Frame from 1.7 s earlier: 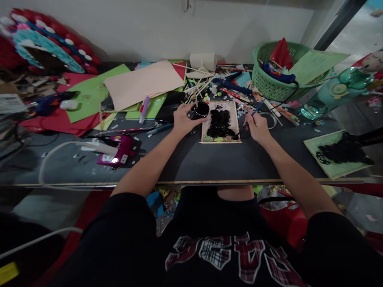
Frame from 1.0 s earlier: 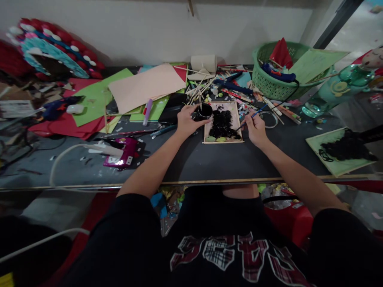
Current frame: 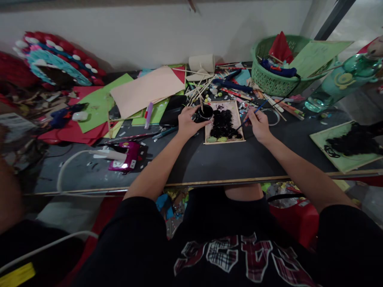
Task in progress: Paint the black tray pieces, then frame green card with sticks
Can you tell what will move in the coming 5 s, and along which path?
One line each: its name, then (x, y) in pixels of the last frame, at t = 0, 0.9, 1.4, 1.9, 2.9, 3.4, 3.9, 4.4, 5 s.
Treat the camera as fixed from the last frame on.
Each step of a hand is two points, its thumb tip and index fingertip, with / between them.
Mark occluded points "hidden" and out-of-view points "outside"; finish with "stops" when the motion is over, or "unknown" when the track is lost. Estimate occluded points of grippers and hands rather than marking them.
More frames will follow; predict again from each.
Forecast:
blue paintbrush: (251, 116) (252, 117) (252, 114) (250, 116) (255, 116) (256, 116) (252, 120) (248, 122) (250, 125)
right hand: (249, 110)/(246, 119) (258, 107)/(252, 113) (250, 110)/(246, 118) (247, 112)/(245, 121) (251, 115)/(246, 123) (253, 112)/(249, 121) (247, 120)/(242, 126) (242, 125)/(237, 130) (244, 127)/(239, 131)

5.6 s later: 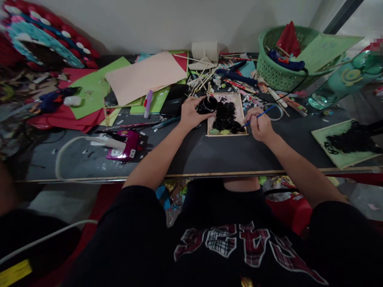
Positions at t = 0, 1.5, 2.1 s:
left hand: (215, 117)/(207, 99) (213, 112)/(204, 97) (212, 110)/(201, 97)

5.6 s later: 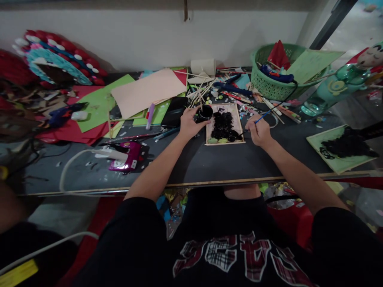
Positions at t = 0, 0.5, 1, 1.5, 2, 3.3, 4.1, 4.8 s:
blue paintbrush: (255, 123) (256, 125) (259, 120) (258, 116) (255, 118) (252, 124) (243, 130) (250, 122)
right hand: (252, 123)/(248, 129) (256, 122)/(251, 130) (259, 116)/(253, 125) (255, 114)/(251, 122) (252, 117)/(248, 126) (249, 126)/(246, 131) (236, 136)/(237, 135) (247, 122)/(243, 127)

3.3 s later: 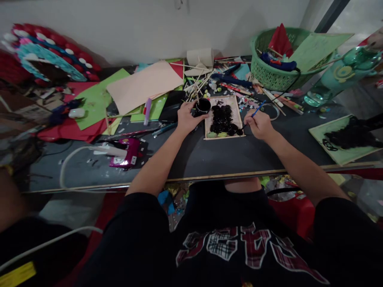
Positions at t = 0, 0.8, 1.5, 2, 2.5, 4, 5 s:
small cup of black paint: (202, 107) (203, 107) (203, 108) (203, 108) (203, 108) (203, 108) (210, 113)
blue paintbrush: (252, 116) (242, 123) (250, 114) (255, 121) (257, 113) (259, 109) (235, 114)
right hand: (249, 118)/(246, 124) (235, 130)/(236, 128) (246, 114)/(243, 120) (247, 126)/(245, 127) (256, 114)/(249, 121) (261, 103)/(251, 109) (223, 113)/(218, 114)

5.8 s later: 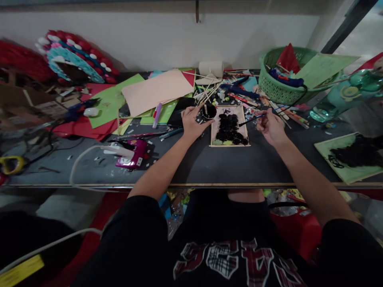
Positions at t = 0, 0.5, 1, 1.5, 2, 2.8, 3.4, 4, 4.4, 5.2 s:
right hand: (268, 104)/(259, 116) (266, 106)/(262, 118) (260, 115)/(257, 121) (255, 118)/(253, 124) (254, 119)/(252, 126) (256, 117)/(254, 124) (253, 119)/(250, 126) (255, 118)/(253, 125) stops

